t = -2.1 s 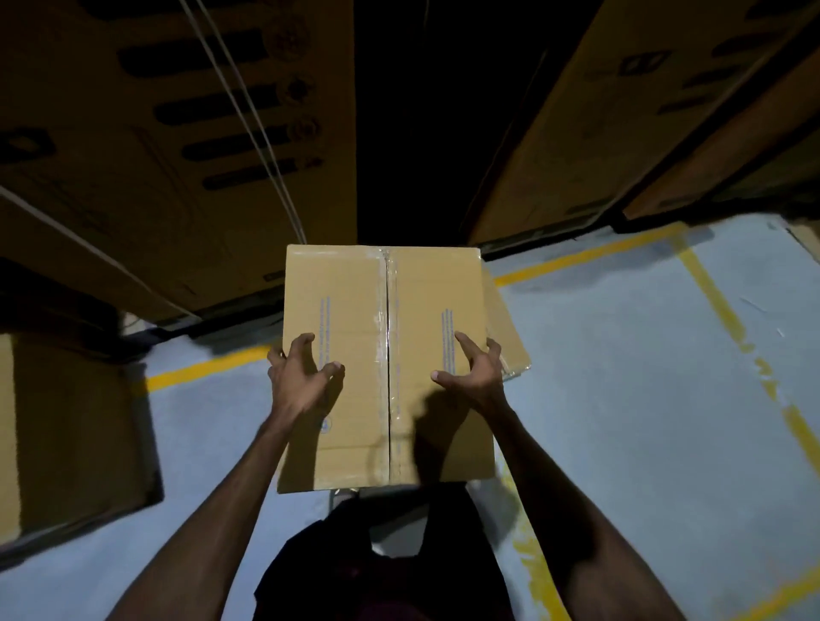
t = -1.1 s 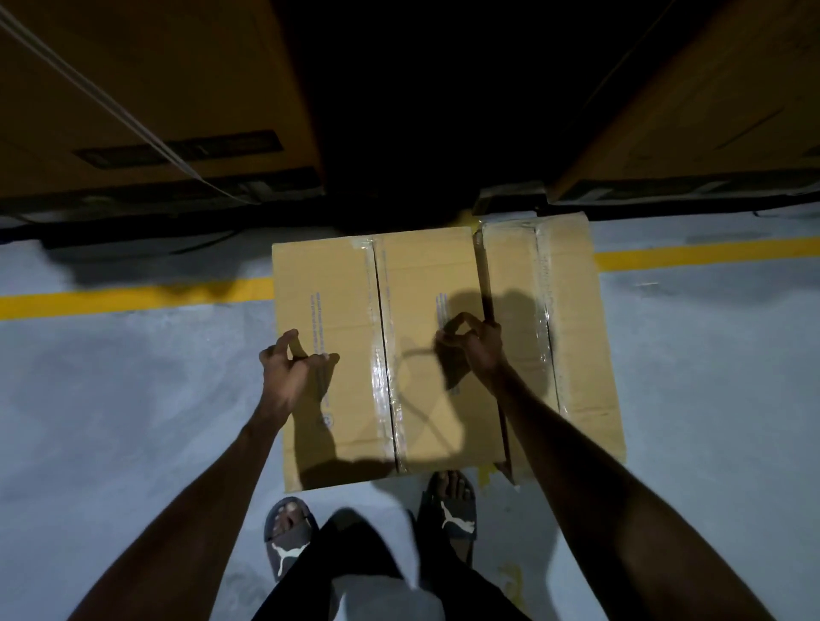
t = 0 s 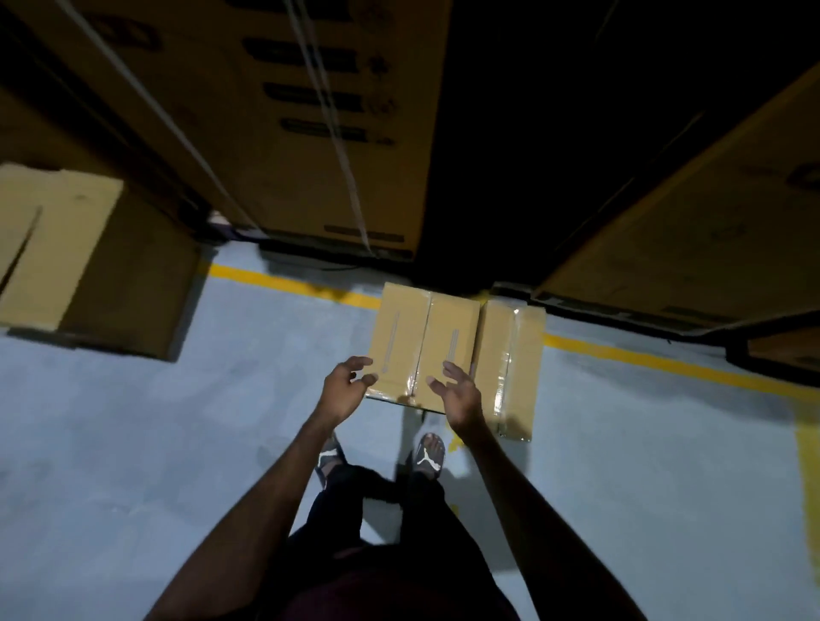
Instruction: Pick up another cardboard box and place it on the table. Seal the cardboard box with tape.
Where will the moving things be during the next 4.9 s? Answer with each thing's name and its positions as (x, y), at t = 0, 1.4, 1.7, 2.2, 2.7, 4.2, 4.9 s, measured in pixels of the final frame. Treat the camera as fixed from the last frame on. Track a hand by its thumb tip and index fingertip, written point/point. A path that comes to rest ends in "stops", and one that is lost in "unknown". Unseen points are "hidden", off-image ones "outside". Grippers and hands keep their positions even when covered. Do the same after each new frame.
cardboard box with scuffed flaps: (87, 262) (87, 262) (87, 262) (87, 262) (87, 262) (46, 267) outside
left hand: (375, 378)/(375, 365) outside outside outside outside outside outside
right hand: (425, 383)/(440, 370) outside outside outside outside outside/(26, 242) outside

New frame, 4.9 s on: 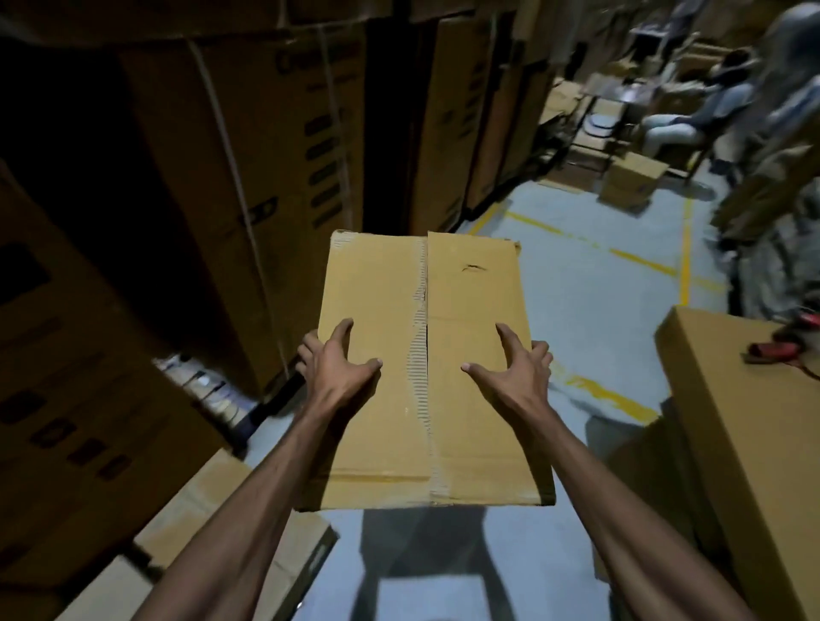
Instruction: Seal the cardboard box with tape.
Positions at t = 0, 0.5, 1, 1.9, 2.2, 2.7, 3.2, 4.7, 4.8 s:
cardboard box with scuffed flaps: (425, 371) (708, 363) outside outside outside outside outside outside outside
red tape dispenser: (784, 348) (784, 348) (784, 348) (784, 348) (784, 348) (784, 348) (795, 351) outside outside
left hand: (382, 359)/(349, 322) (686, 315)/(660, 268) outside outside outside outside outside outside outside
right hand: (465, 362)/(500, 325) (817, 367)/outside outside outside outside outside outside outside outside

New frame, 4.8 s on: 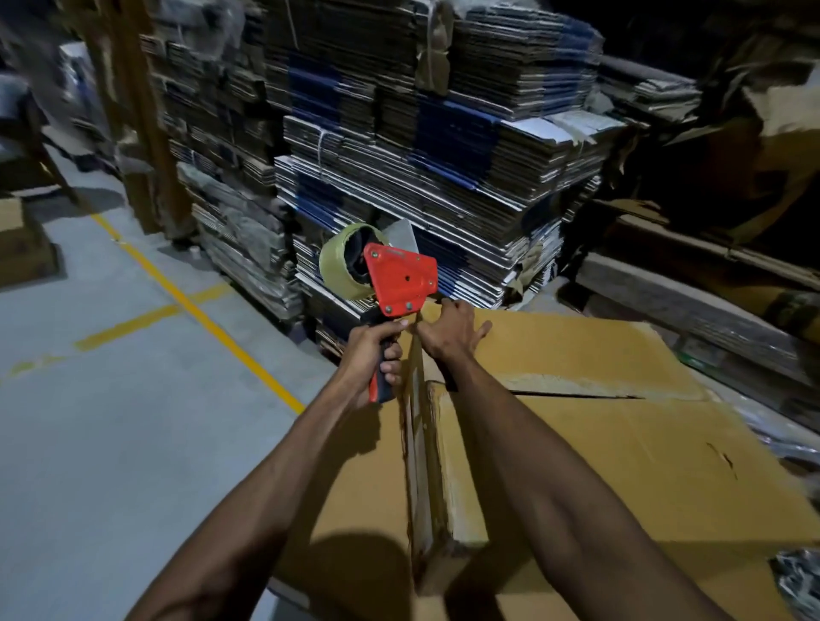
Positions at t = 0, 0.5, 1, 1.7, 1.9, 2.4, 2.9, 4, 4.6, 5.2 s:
red tape dispenser: (386, 284) (483, 256) (598, 254) (677, 271) (695, 281) (717, 284) (652, 336) (578, 375) stops
left hand: (406, 328)/(392, 341) (534, 311)/(513, 325) (708, 317)/(682, 329) (771, 340)/(756, 345) (777, 351)/(763, 354) (785, 356)/(790, 359) (684, 384)/(686, 386) (607, 411)/(613, 412) (606, 412)/(608, 413) (614, 406)/(613, 399)
right hand: (413, 321)/(439, 307) (566, 270)/(561, 244) (731, 314)/(732, 305) (809, 337)/(743, 362) (793, 341)/(742, 368) (777, 365)/(780, 367) (779, 365)/(785, 386) (749, 394)/(753, 411) (700, 428)/(692, 422) (687, 387)/(711, 406)

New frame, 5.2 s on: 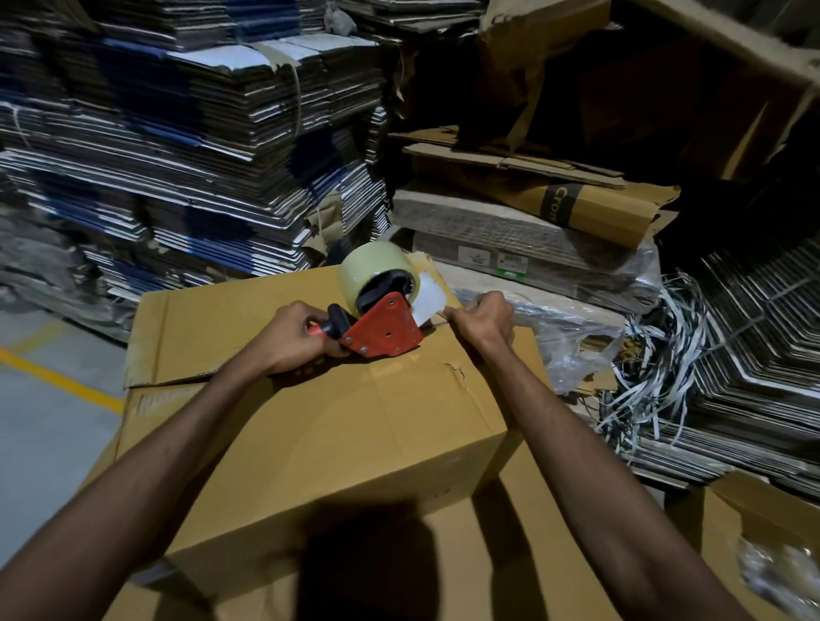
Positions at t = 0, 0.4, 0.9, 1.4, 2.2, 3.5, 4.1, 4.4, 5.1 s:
red tape dispenser: (378, 316) (385, 317) (371, 322) (317, 340) (214, 366) (215, 366) (212, 370) (208, 371) (26, 423)
left hand: (343, 351)/(340, 345) (350, 351)/(341, 351) (327, 353)/(316, 357) (270, 372)/(250, 376) (161, 405)/(128, 408) (166, 403)/(133, 414) (165, 402)/(126, 413) (149, 406)/(117, 412) outside
right hand: (440, 307)/(467, 319) (441, 305)/(467, 322) (436, 315)/(467, 319) (436, 315)/(467, 322) (432, 315)/(465, 309) (322, 349)/(329, 348) (281, 368)/(296, 370) (268, 370)/(295, 362) (245, 376)/(258, 374)

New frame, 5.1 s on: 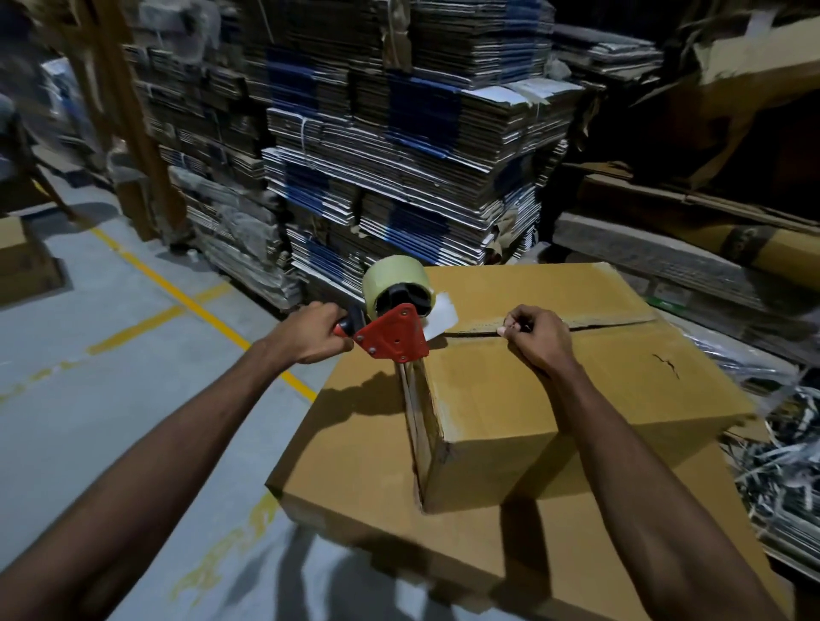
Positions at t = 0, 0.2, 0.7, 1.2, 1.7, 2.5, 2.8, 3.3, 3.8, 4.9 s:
cardboard box with scuffed flaps: (557, 371) (557, 371) (560, 377) (569, 362) (571, 362) (566, 356) (566, 356) (569, 356) (569, 360) (617, 386)
red tape dispenser: (392, 323) (395, 323) (395, 326) (448, 344) (435, 360) (433, 363) (436, 380) (398, 375) (386, 385) (408, 384)
left hand: (349, 345)/(327, 333) (351, 345)/(332, 334) (354, 353)/(337, 344) (412, 381)/(413, 387) (398, 397)/(402, 398) (406, 399)/(408, 398) (396, 403)/(389, 403) (383, 397)/(361, 404) (395, 421)/(386, 419) (546, 337)/(539, 338)
right hand: (497, 330)/(506, 330) (495, 328)/(491, 328) (413, 383)/(437, 344) (489, 373)/(481, 347) (481, 377)/(489, 333) (408, 349)/(479, 326) (423, 378)/(477, 350) (497, 397)/(486, 348) (464, 384)/(464, 341) (556, 339)/(554, 345)

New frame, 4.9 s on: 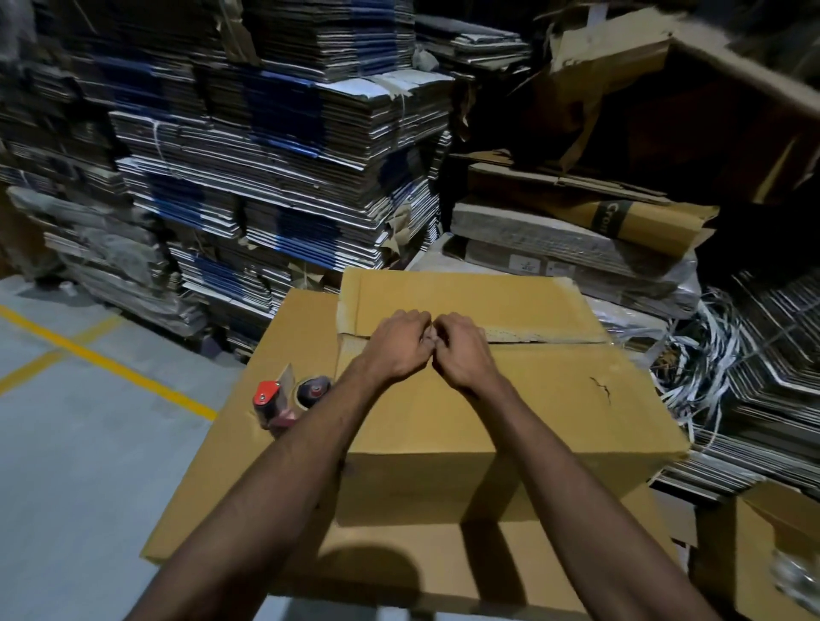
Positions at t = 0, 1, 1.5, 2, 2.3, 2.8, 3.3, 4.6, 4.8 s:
cardboard box with scuffed flaps: (493, 384) (493, 384) (480, 386) (464, 384) (464, 384) (464, 384) (464, 384) (478, 364) (492, 365)
left hand: (428, 337)/(421, 339) (469, 341)/(468, 334) (509, 334)/(506, 336) (522, 342)/(506, 344) (526, 343)/(509, 345) (522, 342)/(509, 344) (496, 345)/(509, 343) (367, 326)/(351, 290) (379, 317)/(366, 289)
right hand: (438, 337)/(437, 343) (509, 338)/(510, 346) (553, 337)/(552, 339) (612, 332)/(617, 357) (615, 333)/(608, 346) (611, 332)/(606, 341) (602, 345)/(597, 332) (409, 278)/(413, 260) (435, 276)/(440, 260)

